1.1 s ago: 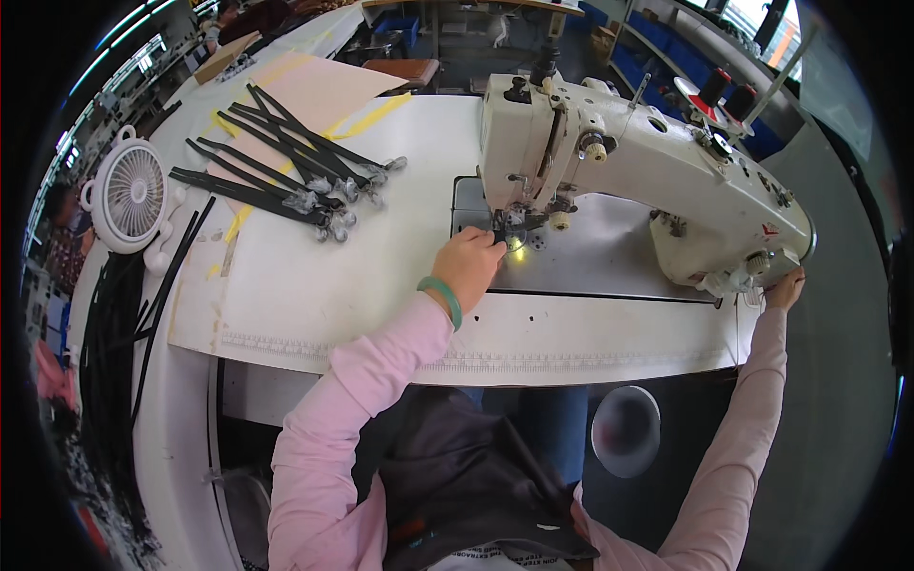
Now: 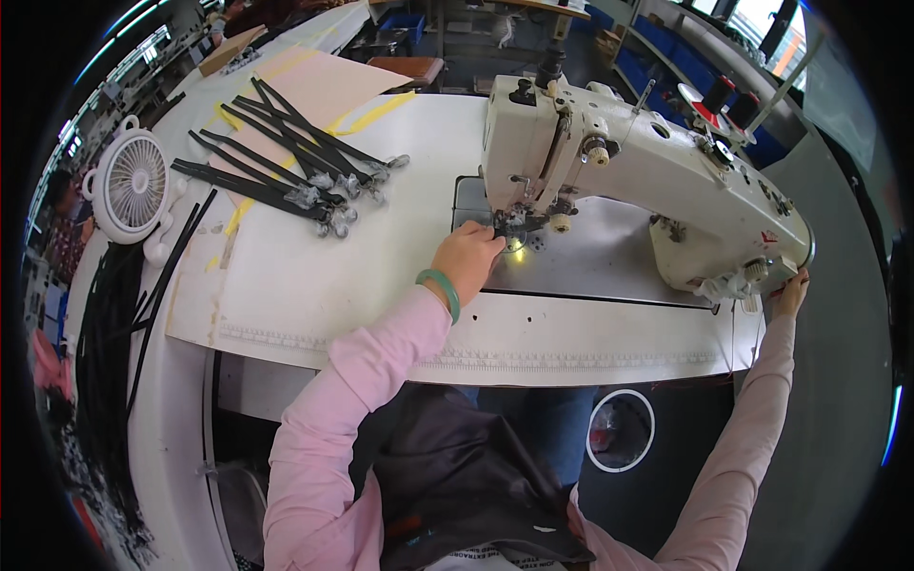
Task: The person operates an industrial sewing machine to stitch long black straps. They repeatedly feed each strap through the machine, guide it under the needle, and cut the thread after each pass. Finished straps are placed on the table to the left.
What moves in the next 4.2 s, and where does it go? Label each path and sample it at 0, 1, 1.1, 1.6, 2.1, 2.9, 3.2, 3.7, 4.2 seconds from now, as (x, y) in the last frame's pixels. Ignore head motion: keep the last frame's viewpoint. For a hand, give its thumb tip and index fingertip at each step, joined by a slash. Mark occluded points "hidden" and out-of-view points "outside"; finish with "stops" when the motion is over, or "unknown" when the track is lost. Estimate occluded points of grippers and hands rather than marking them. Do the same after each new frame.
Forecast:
black strap with wrapped clasp: (498, 226) (493, 224) (502, 222) (494, 225) (497, 224) (457, 161) stops
black strap with wrapped clasp: (257, 194) (257, 194) (257, 194) (257, 194) (257, 194) (257, 194) (257, 194) (227, 208) (226, 346)
left hand: (487, 253)/(496, 241) (483, 252)/(491, 241) (491, 251)/(496, 243) (483, 256)/(488, 247) (485, 253)/(490, 243) (449, 221)/(455, 206) (453, 206)/(459, 202) (325, 236)/(331, 228) (492, 378)/(507, 361)
right hand: (802, 264)/(794, 259) (801, 252)/(792, 252) (803, 266)/(794, 263) (799, 256)/(791, 254) (806, 249)/(796, 249) (808, 233)/(804, 235) (793, 264)/(784, 256) (739, 296)/(716, 295) (494, 428)/(468, 420)

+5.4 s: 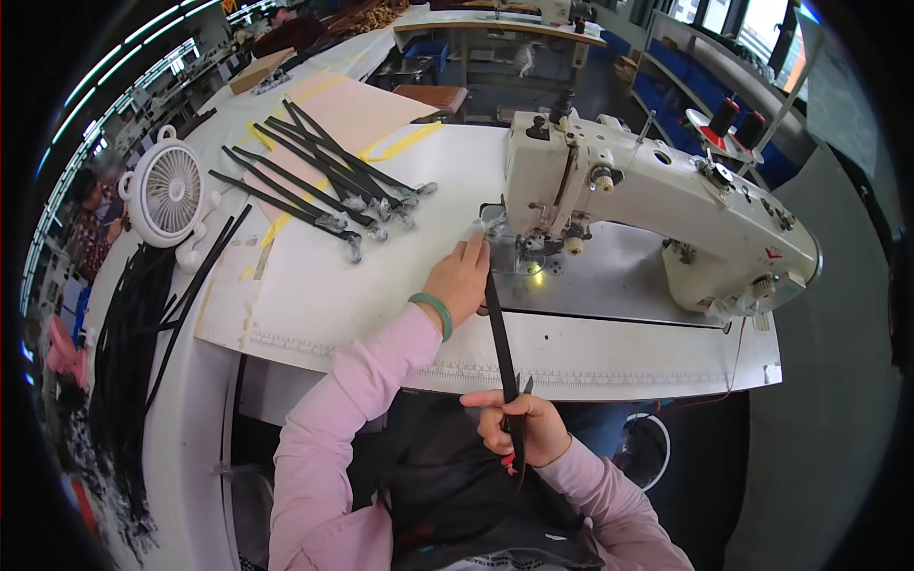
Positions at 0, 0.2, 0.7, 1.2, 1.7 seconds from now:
left hand: (478, 282)/(483, 249) (484, 288)/(498, 262) (487, 290)/(499, 273) (501, 286)/(515, 274) (500, 290)/(515, 281)
right hand: (507, 408)/(462, 406) (490, 421)/(466, 432) (812, 282)/(805, 272) (812, 229)/(813, 233) (806, 224)/(806, 232)

